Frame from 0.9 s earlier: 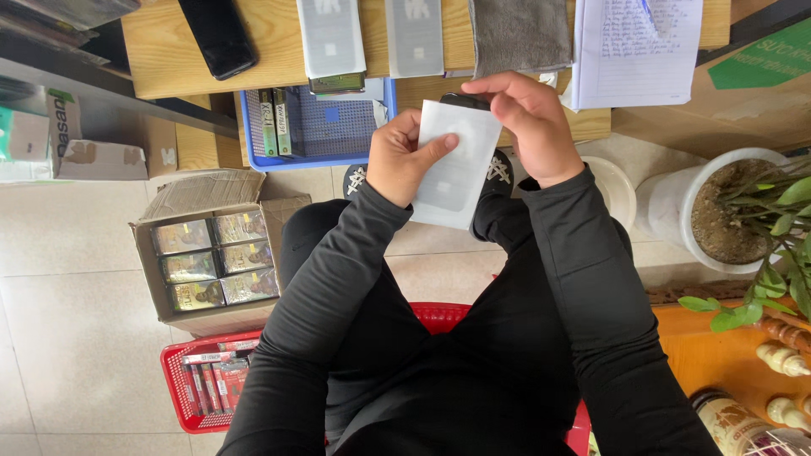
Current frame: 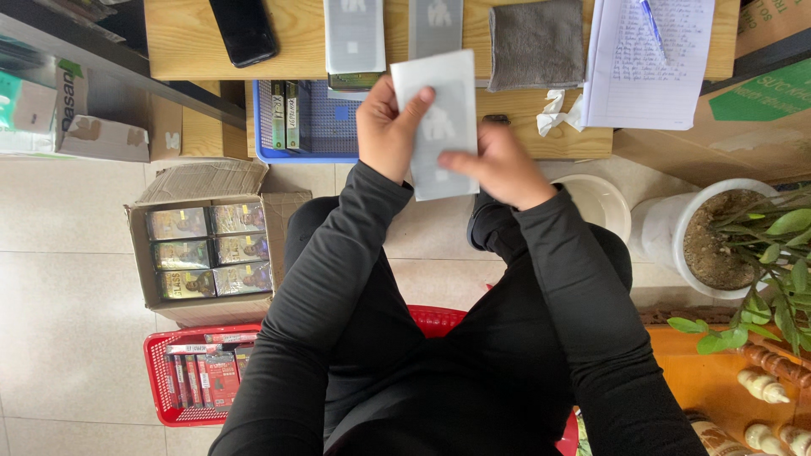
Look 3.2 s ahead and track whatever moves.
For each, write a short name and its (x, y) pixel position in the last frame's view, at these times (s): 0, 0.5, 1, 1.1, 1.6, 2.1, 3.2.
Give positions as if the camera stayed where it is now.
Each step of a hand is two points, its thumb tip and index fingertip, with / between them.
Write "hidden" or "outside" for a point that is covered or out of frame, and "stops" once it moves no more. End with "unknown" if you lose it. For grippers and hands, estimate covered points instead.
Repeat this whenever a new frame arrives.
translucent white sleeve with screen protector: (438, 124) (449, 96) (498, 131) (498, 138) (495, 164) (457, 97) (488, 122)
left hand: (429, 96)/(422, 91) (419, 93)/(419, 128) (482, 146)/(466, 156) (487, 153)/(464, 165) (493, 175)/(458, 174) (440, 114)/(433, 113) (474, 141)/(464, 137)
right hand: (440, 165)/(437, 146) (430, 145)/(431, 158) (521, 86)/(508, 96) (544, 74)/(533, 100) (510, 88)/(544, 134) (574, 63)/(548, 102) (565, 60)/(552, 62)

